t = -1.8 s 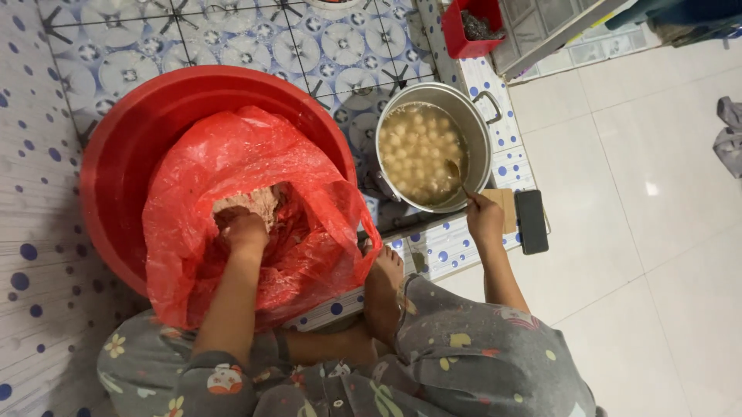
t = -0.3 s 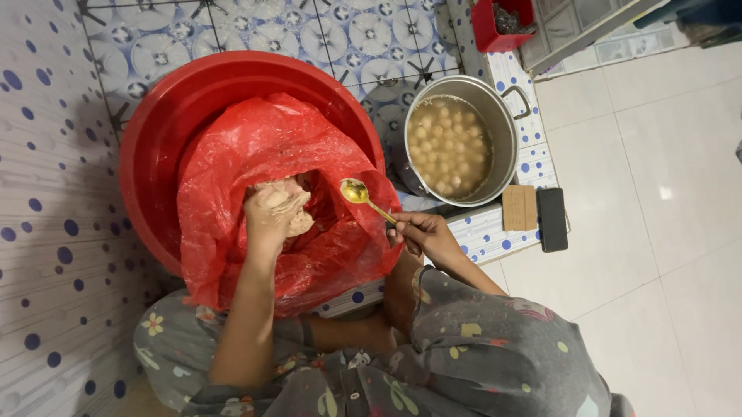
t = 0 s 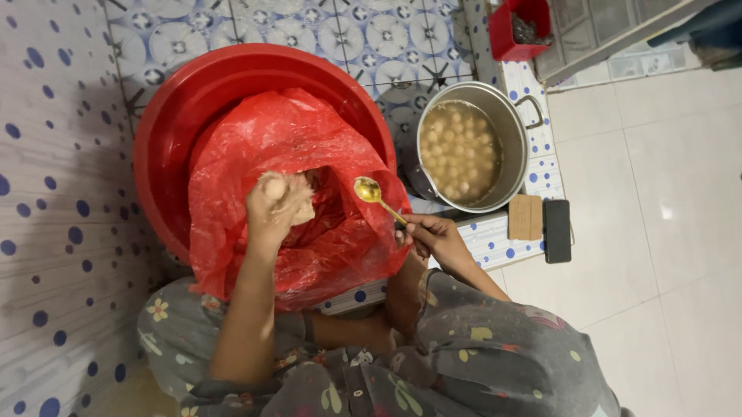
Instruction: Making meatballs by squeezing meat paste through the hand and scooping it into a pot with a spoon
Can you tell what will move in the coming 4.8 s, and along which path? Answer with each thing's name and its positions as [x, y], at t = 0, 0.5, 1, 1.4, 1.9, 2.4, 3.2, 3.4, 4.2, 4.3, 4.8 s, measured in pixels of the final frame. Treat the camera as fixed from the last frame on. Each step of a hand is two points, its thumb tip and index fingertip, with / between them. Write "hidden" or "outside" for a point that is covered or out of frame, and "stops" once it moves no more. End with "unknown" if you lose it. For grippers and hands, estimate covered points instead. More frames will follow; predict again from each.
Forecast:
gold metal spoon: [381, 203] [383, 203] [383, 204] [392, 153] [339, 171] [331, 196] [500, 174] [496, 169] [390, 189] stops
handful of pale meat paste: [290, 199] [294, 205] [293, 207] [289, 206] [297, 208] [309, 207] [275, 198] [282, 195] [304, 212] stops
pale meatball: hidden hidden hidden hidden [291, 195] [308, 188] hidden hidden hidden hidden hidden
left hand: [300, 190]/[290, 188] [315, 199]/[306, 198] [319, 200]/[308, 190] [314, 200]/[302, 201] [321, 199]/[308, 192] [327, 193]/[320, 184] [287, 208]/[273, 194] [302, 212]/[290, 211] [325, 199]/[313, 200] [324, 194]/[312, 197] [330, 199]/[311, 199]
right hand: [410, 227]/[403, 216] [410, 227]/[403, 215] [411, 228]/[403, 218] [415, 183]/[411, 184] [371, 198]/[357, 185] [365, 218]/[349, 209] [504, 190]/[504, 182] [500, 185]/[499, 178] [416, 217]/[410, 203] stops

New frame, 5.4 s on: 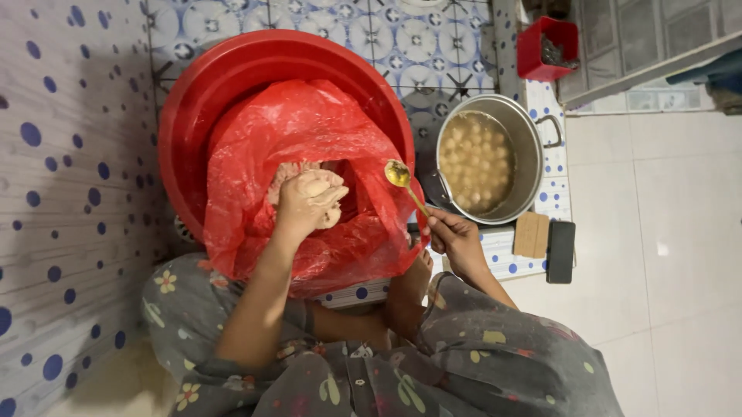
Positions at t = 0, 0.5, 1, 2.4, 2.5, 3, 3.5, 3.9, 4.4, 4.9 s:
gold metal spoon: [410, 191] [409, 192] [409, 185] [446, 170] [466, 169] [479, 167] [409, 176] [405, 188] stops
handful of pale meat paste: [321, 198] [317, 199] [317, 202] [317, 183] [314, 182] [292, 187] [322, 190] [321, 192] [328, 200] [322, 193]
pale meatball: hidden hidden [312, 183] [432, 149] [457, 151] hidden hidden hidden hidden hidden
left hand: [341, 191]/[334, 186] [333, 184]/[332, 187] [329, 187]/[319, 192] [334, 185]/[326, 186] [329, 188]/[321, 188] [299, 206]/[293, 205] [338, 180]/[330, 169] [351, 187]/[333, 174] [353, 191]/[343, 178] [338, 190]/[331, 192]
right hand: [430, 219]/[425, 208] [430, 220]/[424, 207] [430, 214]/[424, 201] [462, 197]/[459, 187] [477, 192]/[475, 187] [486, 191]/[485, 183] [433, 208]/[428, 194] [427, 217]/[421, 203] stops

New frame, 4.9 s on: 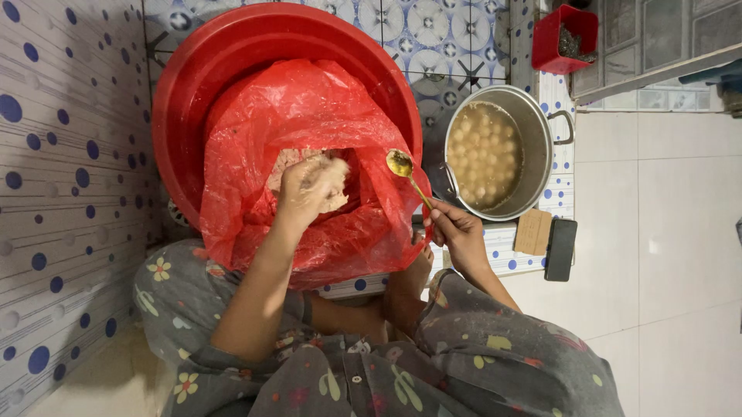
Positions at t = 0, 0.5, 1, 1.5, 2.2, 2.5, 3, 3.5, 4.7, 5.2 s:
gold metal spoon: [413, 182] [412, 182] [381, 169] [361, 185] [483, 184] [496, 172] [370, 204] [399, 180] [398, 190] [401, 173]
handful of pale meat paste: [325, 184] [325, 191] [331, 196] [334, 197] [312, 172] [317, 179] [329, 172] [307, 171] [327, 187] [324, 184]
pale meatball: hidden [323, 176] [328, 177] [333, 174] [475, 167] hidden hidden hidden hidden hidden
left hand: [342, 182]/[335, 184] [349, 183]/[334, 186] [358, 184]/[346, 170] [352, 177]/[345, 183] [328, 171]/[321, 174] [336, 176]/[323, 181] [357, 183]/[348, 171] [326, 162]/[315, 160] [351, 177]/[347, 169] [355, 186]/[337, 179]
right hand: [434, 212]/[429, 199] [433, 213]/[428, 199] [418, 206]/[408, 191] [391, 212]/[378, 198] [492, 209]/[491, 198] [497, 203]/[498, 191] [399, 217]/[389, 213] [413, 213]/[409, 205] [417, 215]/[408, 210] [421, 203]/[413, 195]

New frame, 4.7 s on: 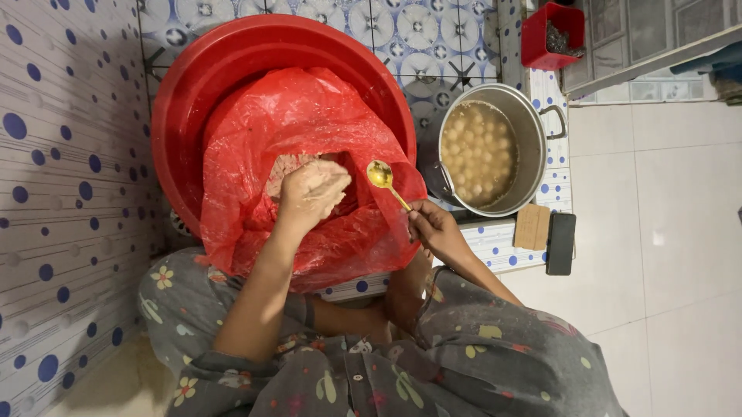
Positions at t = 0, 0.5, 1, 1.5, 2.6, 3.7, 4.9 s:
gold metal spoon: [392, 190] [394, 173] [354, 171] [363, 194] [384, 203] [392, 186] [402, 164]
handful of pale meat paste: [321, 189] [318, 186] [332, 198] [325, 193] [324, 185] [272, 169] [316, 190]
pale meatball: hidden hidden [328, 181] [342, 186] hidden hidden hidden
left hand: [344, 179]/[340, 171] [348, 187]/[330, 181] [357, 183]/[345, 181] [339, 191]/[340, 186] [346, 176]/[328, 168] [265, 141]/[285, 158] [346, 183]/[330, 189]
right hand: [412, 213]/[403, 209] [415, 201]/[406, 194] [400, 203]/[385, 188] [390, 212]/[383, 209] [416, 219]/[408, 213] [416, 209]/[408, 202] [430, 196]/[421, 181]

